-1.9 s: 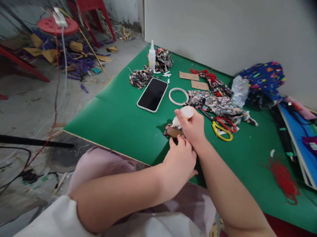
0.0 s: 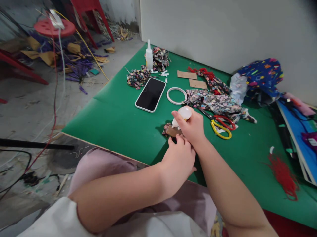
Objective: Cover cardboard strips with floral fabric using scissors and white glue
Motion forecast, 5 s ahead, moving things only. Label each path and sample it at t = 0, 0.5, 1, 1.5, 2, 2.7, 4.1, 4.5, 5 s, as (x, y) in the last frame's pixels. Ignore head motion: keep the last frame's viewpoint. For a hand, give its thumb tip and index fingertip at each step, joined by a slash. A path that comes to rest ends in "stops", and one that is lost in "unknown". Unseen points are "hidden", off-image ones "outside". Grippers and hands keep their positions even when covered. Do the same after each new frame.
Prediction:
small white glue bottle: (182, 115) (184, 116) (186, 117) (189, 119) (194, 121) (200, 125) (213, 131) (216, 132) (213, 130)
right hand: (173, 113)/(179, 118) (175, 114)/(181, 119) (177, 114)/(183, 119) (180, 116)/(185, 120) (186, 118)/(189, 122) (192, 120)/(194, 124) (206, 126)/(207, 130) (209, 128)/(209, 131) (207, 126)/(207, 130)

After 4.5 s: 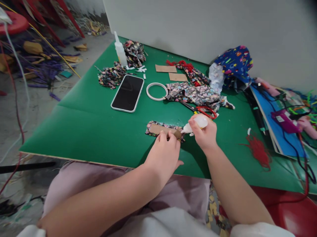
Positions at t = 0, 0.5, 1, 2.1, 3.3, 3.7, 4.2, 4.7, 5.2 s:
small white glue bottle: (196, 124) (193, 122) (196, 123) (186, 120) (165, 115) (159, 113) (179, 99) (204, 116) (194, 122)
right hand: (189, 120)/(191, 124) (186, 120)/(188, 123) (188, 120)/(190, 124) (178, 117)/(182, 121) (154, 114)/(162, 117) (146, 113)/(156, 116) (180, 91)/(175, 96) (204, 108)/(200, 113) (186, 120)/(189, 124)

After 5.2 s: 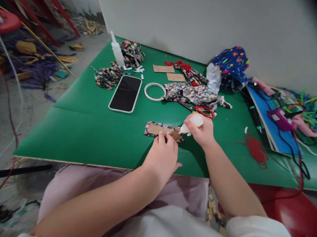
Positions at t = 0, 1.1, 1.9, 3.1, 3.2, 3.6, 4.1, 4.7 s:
small white glue bottle: (192, 122) (179, 121) (164, 117) (203, 92) (188, 98) (176, 106) stops
right hand: (184, 120)/(187, 125) (169, 120)/(175, 123) (152, 118)/(161, 121) (197, 97)/(200, 92) (182, 103)/(187, 96) (170, 114)/(175, 103) (182, 126)/(180, 125) (181, 127)/(178, 127)

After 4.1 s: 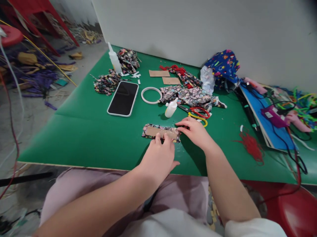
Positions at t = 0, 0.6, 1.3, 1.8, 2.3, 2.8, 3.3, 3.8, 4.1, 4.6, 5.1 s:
left hand: (177, 162)/(171, 140) (177, 161)/(171, 140) (176, 161)/(171, 139) (177, 161)/(171, 140) (176, 160)/(172, 140) (176, 160)/(171, 140) (174, 154)/(171, 139) stops
right hand: (179, 127)/(176, 126) (177, 128)/(175, 128) (175, 130)/(172, 128) (175, 131)/(174, 132) (175, 132)/(174, 133) (176, 133)/(174, 135) (176, 134)/(174, 135) (178, 138)/(175, 139) (176, 129)/(171, 129) (163, 129)/(162, 129) (163, 129)/(162, 129)

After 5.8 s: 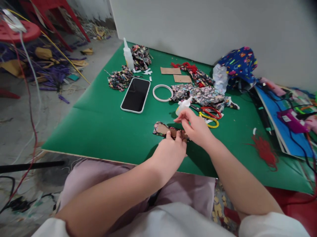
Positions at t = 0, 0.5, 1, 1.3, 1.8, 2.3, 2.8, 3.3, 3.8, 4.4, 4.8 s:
cardboard strip with floral fabric backing: (170, 132) (168, 131) (168, 132) (168, 132) (164, 131) (162, 131) (162, 131) (162, 131) (162, 131) (165, 131) (166, 132)
left hand: (184, 154)/(182, 137) (183, 154)/(179, 141) (184, 156)/(179, 141) (184, 157)/(178, 145) (184, 158)/(178, 144) (185, 158)/(179, 144) (185, 158)/(180, 141) (184, 158)/(180, 143) (184, 159)/(179, 144) (185, 158)/(180, 141) (185, 160)/(176, 148)
right hand: (182, 121)/(176, 120) (167, 125)/(164, 122) (167, 124)/(163, 123) (170, 127)/(165, 126) (161, 125)/(157, 121) (161, 124)/(157, 119) (163, 123)/(158, 117) (163, 124)/(158, 117) (163, 124)/(158, 118) (171, 123)/(167, 119) (173, 133)/(164, 128)

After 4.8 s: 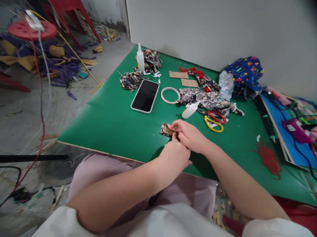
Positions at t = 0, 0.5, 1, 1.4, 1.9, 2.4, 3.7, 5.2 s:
cardboard strip with floral fabric backing: (172, 132) (175, 133) (174, 133) (175, 133) (175, 133) (177, 134) (178, 133) (180, 134)
left hand: (189, 161)/(182, 149) (190, 163)/(186, 141) (190, 163)/(184, 146) (190, 163)/(186, 141) (190, 163)/(187, 140) (190, 162)/(187, 139) (177, 138)/(178, 127) (178, 138)/(180, 130)
right hand: (180, 134)/(171, 129) (182, 131)/(173, 124) (181, 135)/(168, 131) (186, 135)/(176, 128) (184, 133)/(176, 126) (186, 128)/(191, 119) (181, 143)/(180, 128) (184, 141)/(183, 132)

